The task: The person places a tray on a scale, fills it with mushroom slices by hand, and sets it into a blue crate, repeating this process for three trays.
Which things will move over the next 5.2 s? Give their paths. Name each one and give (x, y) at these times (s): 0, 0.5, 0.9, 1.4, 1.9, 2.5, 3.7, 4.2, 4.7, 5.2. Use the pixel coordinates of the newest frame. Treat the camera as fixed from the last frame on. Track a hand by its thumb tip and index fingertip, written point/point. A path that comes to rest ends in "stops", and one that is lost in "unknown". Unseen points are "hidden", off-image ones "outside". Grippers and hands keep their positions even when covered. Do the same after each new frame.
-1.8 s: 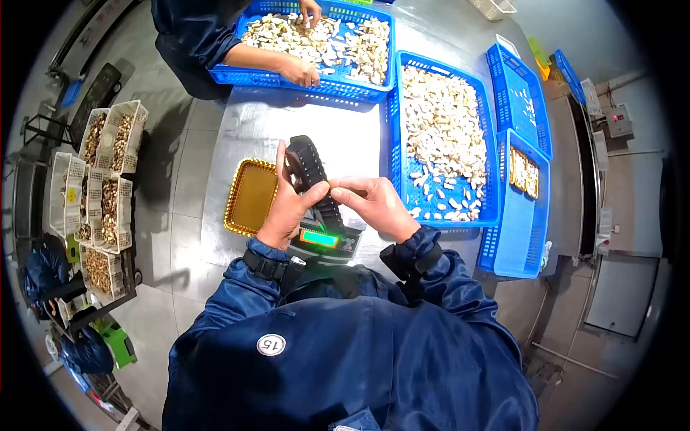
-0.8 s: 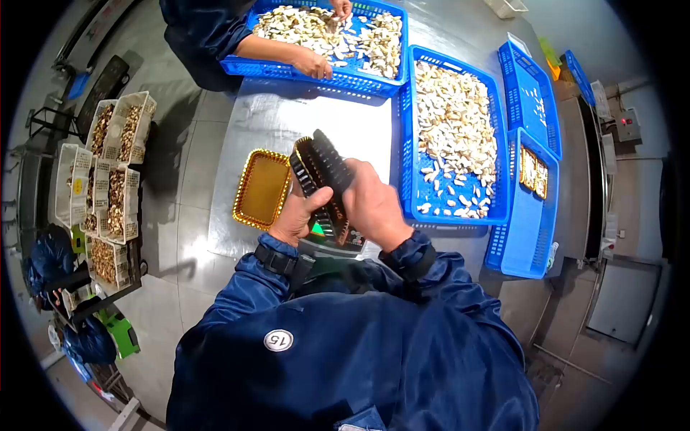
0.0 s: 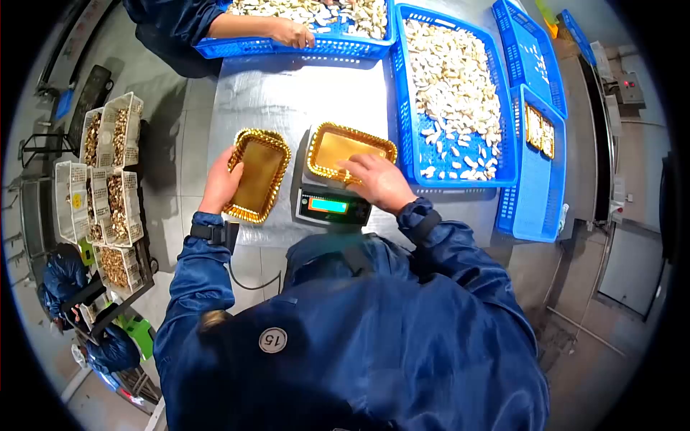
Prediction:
handful of mushroom slices: hidden hidden hidden hidden hidden (455, 127) (344, 155) (338, 155) stops
left hand: (239, 165)/(235, 147) (240, 160)/(235, 139) (287, 172)/(288, 149) (340, 160)/(343, 137) (429, 105)/(415, 107) (467, 113)/(456, 105) (327, 157)/(335, 139) (316, 148)/(319, 114) (298, 146)/(297, 120) (310, 134)/(307, 117)
right hand: (353, 184)/(344, 162) (404, 174)/(406, 153) (392, 168)/(402, 159) (418, 159)/(423, 147) (483, 130)/(474, 137) (476, 115)/(472, 117) (356, 157)/(350, 140) (377, 167)/(366, 131) (387, 161)/(390, 126) (373, 150)/(376, 122)

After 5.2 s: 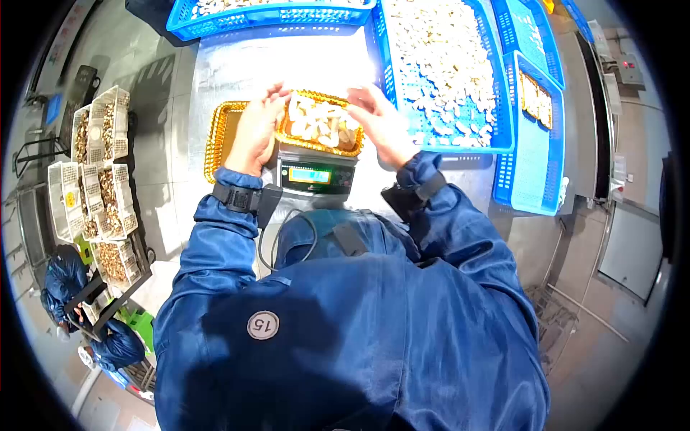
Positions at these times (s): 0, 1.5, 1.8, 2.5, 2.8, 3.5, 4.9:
small pinch of mushroom slices: hidden (440, 123) (437, 99) (309, 115) hidden hidden hidden
left hand: (282, 99)/(280, 83) (298, 125)/(297, 113) (271, 120)/(271, 100) (253, 130)/(254, 113) (264, 128)/(266, 110) (250, 117)/(252, 100) (295, 130)/(291, 117)
right hand: (350, 110)/(352, 82) (437, 129)/(437, 122) (426, 109)/(428, 102) (324, 125)/(316, 116) (328, 129)/(312, 106) (382, 108)/(374, 88) (331, 107)/(325, 96)

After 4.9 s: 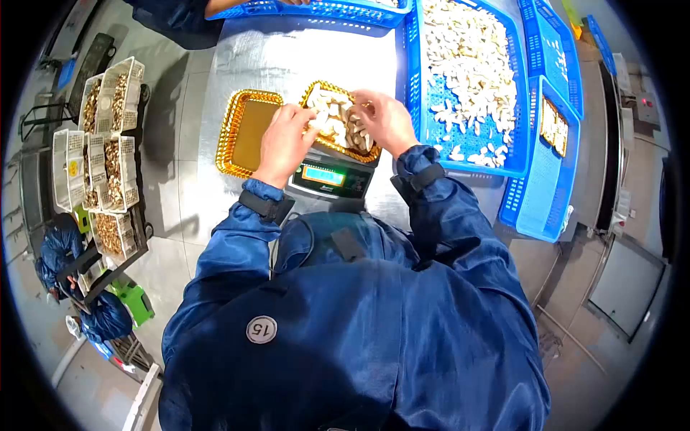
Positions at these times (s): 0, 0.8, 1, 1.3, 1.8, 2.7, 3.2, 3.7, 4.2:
left hand: (316, 129)/(313, 116) (314, 114)/(310, 100) (301, 117)/(299, 102) (299, 118)/(298, 102) (298, 128)/(294, 102) (330, 139)/(330, 125) (325, 130)/(321, 125) (325, 131)/(329, 107) (327, 138)/(326, 108)
right hand: (356, 111)/(351, 99) (358, 104)/(356, 101) (373, 97)/(372, 93) (367, 102)/(367, 98) (385, 117)/(384, 109) (371, 109)/(371, 101) (381, 129)/(379, 125) (348, 131)/(347, 124) (342, 133)/(344, 126)

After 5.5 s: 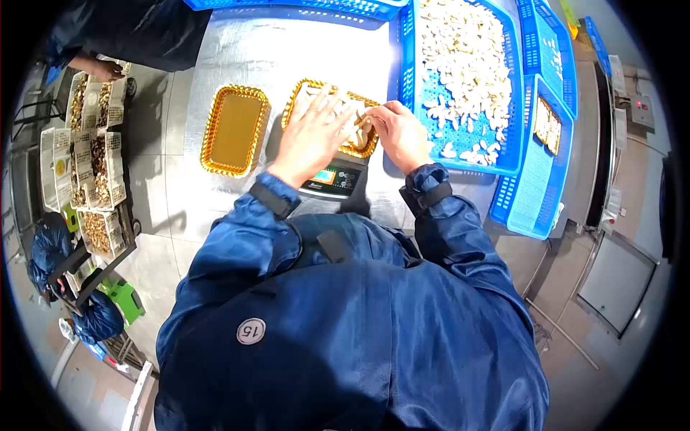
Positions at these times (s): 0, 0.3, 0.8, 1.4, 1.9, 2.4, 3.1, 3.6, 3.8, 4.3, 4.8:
left hand: (342, 135)/(349, 105) (343, 136)/(349, 108) (244, 106)/(233, 78) (247, 122)/(240, 92) (280, 135)/(282, 110) (284, 137)/(287, 112) (307, 132)/(305, 100) (310, 136)/(314, 104) (310, 136)/(315, 104) (325, 140)/(333, 113) (322, 140)/(328, 109)
right hand: (377, 120)/(371, 114) (372, 126)/(367, 114) (413, 123)/(412, 107) (363, 120)/(359, 111) (321, 116)/(321, 110) (309, 126)/(314, 120) (336, 102)/(330, 91) (327, 117)/(328, 104) (325, 117)/(325, 109) (351, 115)/(350, 108) (338, 124)/(343, 117)

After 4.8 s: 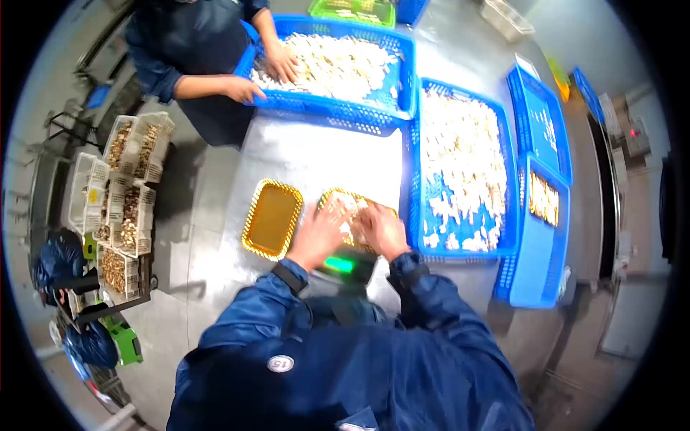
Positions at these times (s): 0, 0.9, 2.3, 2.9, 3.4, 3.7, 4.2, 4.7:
gold plastic tray: (355, 221) (355, 221) (355, 221) (357, 222) (357, 220) (357, 220) (358, 221) (381, 220)
handful of mushroom slices: (351, 220) (359, 220) (359, 220) (358, 221) (357, 219) (357, 219) (358, 220) (381, 219)
left hand: (344, 235)/(351, 211) (304, 210)/(302, 187) (340, 233)/(344, 208) (327, 227)/(327, 202) (299, 210)/(295, 190) (308, 212)/(305, 193) (319, 213)/(316, 204) (341, 215)/(339, 192)
right hand: (358, 223)/(362, 217) (411, 233)/(413, 222) (401, 215)/(403, 210) (393, 217)/(397, 212) (407, 237)/(405, 232) (403, 239)/(403, 231) (392, 233)/(397, 229) (415, 236)/(417, 237)

